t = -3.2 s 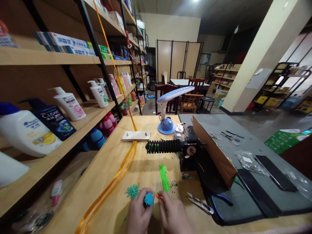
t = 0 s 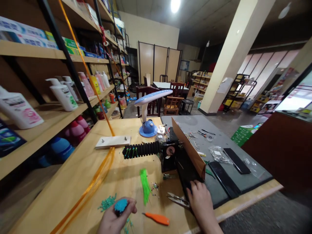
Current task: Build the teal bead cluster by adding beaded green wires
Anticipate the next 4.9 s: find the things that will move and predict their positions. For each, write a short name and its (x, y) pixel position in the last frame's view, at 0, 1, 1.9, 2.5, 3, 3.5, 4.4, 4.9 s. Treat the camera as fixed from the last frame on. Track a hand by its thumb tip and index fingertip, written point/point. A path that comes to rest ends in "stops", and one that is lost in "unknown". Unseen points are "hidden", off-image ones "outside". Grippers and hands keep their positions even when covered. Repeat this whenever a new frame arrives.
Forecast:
teal bead cluster: (120, 206) (122, 206) (125, 206) (131, 212) (141, 216) (130, 212) (129, 207) (130, 208)
blue-handled pliers: (189, 189) (149, 212) (150, 210) (150, 206) (163, 213) (185, 188) (191, 193) (191, 193)
metal thread snips: (179, 200) (179, 200) (179, 200) (179, 200) (179, 200) (179, 200) (150, 204) (142, 207)
left hand: (136, 200)/(134, 210) (136, 199)/(134, 211) (138, 201)/(138, 202) (142, 207)/(141, 216) (151, 211)/(151, 213) (144, 204)/(141, 215) (139, 201)/(139, 206) unknown
right hand: (190, 187)/(189, 182) (156, 228)/(148, 215) (147, 218)/(146, 223) (146, 217)/(150, 218) (167, 220)/(164, 222) (185, 192)/(183, 185) (152, 208)/(150, 213) (144, 210)/(146, 220)

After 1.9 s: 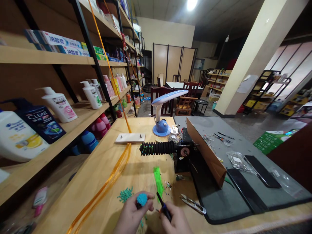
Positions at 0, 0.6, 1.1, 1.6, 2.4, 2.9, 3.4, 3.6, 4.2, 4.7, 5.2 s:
teal bead cluster: (141, 200) (146, 207) (156, 212) (146, 206) (145, 202) (145, 203) (146, 204) (146, 204) (145, 204) (143, 197) (146, 200)
blue-handled pliers: (165, 209) (166, 205) (178, 214) (200, 192) (208, 199) stops
metal thread snips: (194, 205) (194, 205) (194, 205) (194, 205) (166, 202) (160, 204) (161, 205) (161, 205) (186, 201) (189, 205) (189, 205)
small lighter: (181, 177) (181, 177) (181, 177) (181, 177) (181, 177) (181, 177) (181, 177) (181, 177) (181, 177) (174, 185) (165, 195)
left hand: (153, 197)/(153, 198) (157, 204)/(155, 213) (165, 210)/(165, 212) (159, 202)/(155, 212) (154, 198)/(154, 202) unknown
right hand: (161, 216)/(160, 220) (160, 214)/(163, 216) (180, 222)/(178, 223) (199, 197)/(197, 189) (165, 207)/(163, 211) (158, 207)/(160, 218) (161, 205)/(161, 216) (162, 205)/(163, 215) (185, 203)/(185, 203) (183, 177)/(178, 176) (165, 182)/(159, 205)

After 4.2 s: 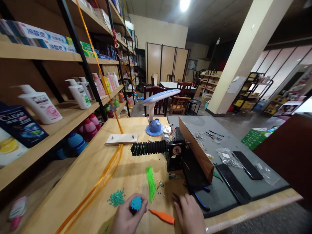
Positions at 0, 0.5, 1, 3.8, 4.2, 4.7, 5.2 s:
teal bead cluster: (136, 204) (134, 198) (137, 200) (132, 206) (126, 204) stops
small lighter: (175, 175) (167, 184) (157, 194) (176, 179) stops
left hand: (148, 198)/(146, 205) (145, 193)/(143, 200) (146, 196)/(146, 199) (139, 203)/(136, 206) (138, 201)/(136, 204) (137, 201)/(135, 204) (137, 203)/(134, 207)
right hand: (177, 200)/(178, 200) (176, 175)/(170, 174) (157, 181)/(151, 204) (143, 200)/(138, 202) (147, 202)/(143, 201) (140, 205)/(138, 207) (138, 201)/(137, 207)

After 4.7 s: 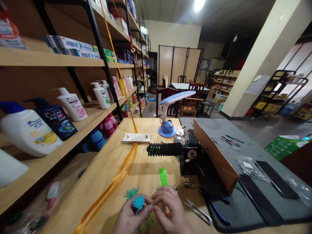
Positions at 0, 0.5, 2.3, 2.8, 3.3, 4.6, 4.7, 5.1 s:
teal bead cluster: (138, 203) (140, 203) hidden (123, 190) (130, 181) (131, 207) (133, 208) (130, 215)
right hand: (156, 207)/(154, 209) (153, 203)/(152, 208) (146, 202)/(148, 208) (146, 205)/(148, 210) (151, 204)/(152, 210) (142, 190)/(147, 197) (143, 189)/(149, 196) (146, 187)/(152, 195)

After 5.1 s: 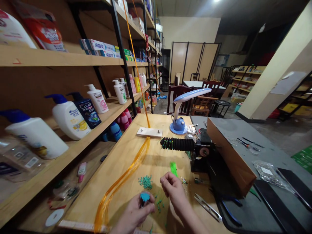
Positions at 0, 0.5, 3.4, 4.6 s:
teal bead cluster: (145, 197) (145, 200) (99, 223) outside
left hand: (157, 201)/(152, 202) (157, 204)/(151, 210) (110, 215)/(112, 219) (90, 221)/(93, 224)
right hand: (159, 175)/(164, 184) (153, 179)/(159, 186) (132, 195)/(131, 193) (120, 231)/(116, 223)

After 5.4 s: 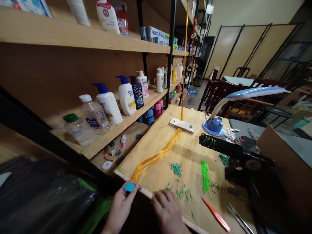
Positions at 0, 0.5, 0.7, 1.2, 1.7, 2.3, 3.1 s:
teal bead cluster: (129, 188) (128, 188) (128, 187) (126, 188) (127, 190) (172, 179) (178, 176)
right hand: (154, 200)/(150, 198) (155, 199)/(150, 199) (155, 199)/(150, 197) (155, 203)/(150, 199) (156, 200)/(150, 200) (190, 188)/(188, 193) (191, 184)/(188, 190)

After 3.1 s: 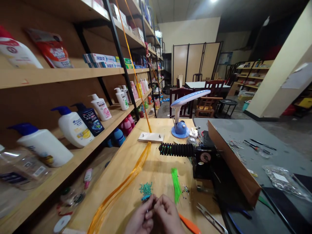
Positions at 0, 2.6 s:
teal bead cluster: (146, 198) (159, 193)
metal thread snips: (213, 219) (204, 214)
left hand: (156, 194)/(155, 197) (174, 195)/(173, 197)
right hand: (154, 202)/(156, 209) (213, 207)/(208, 204)

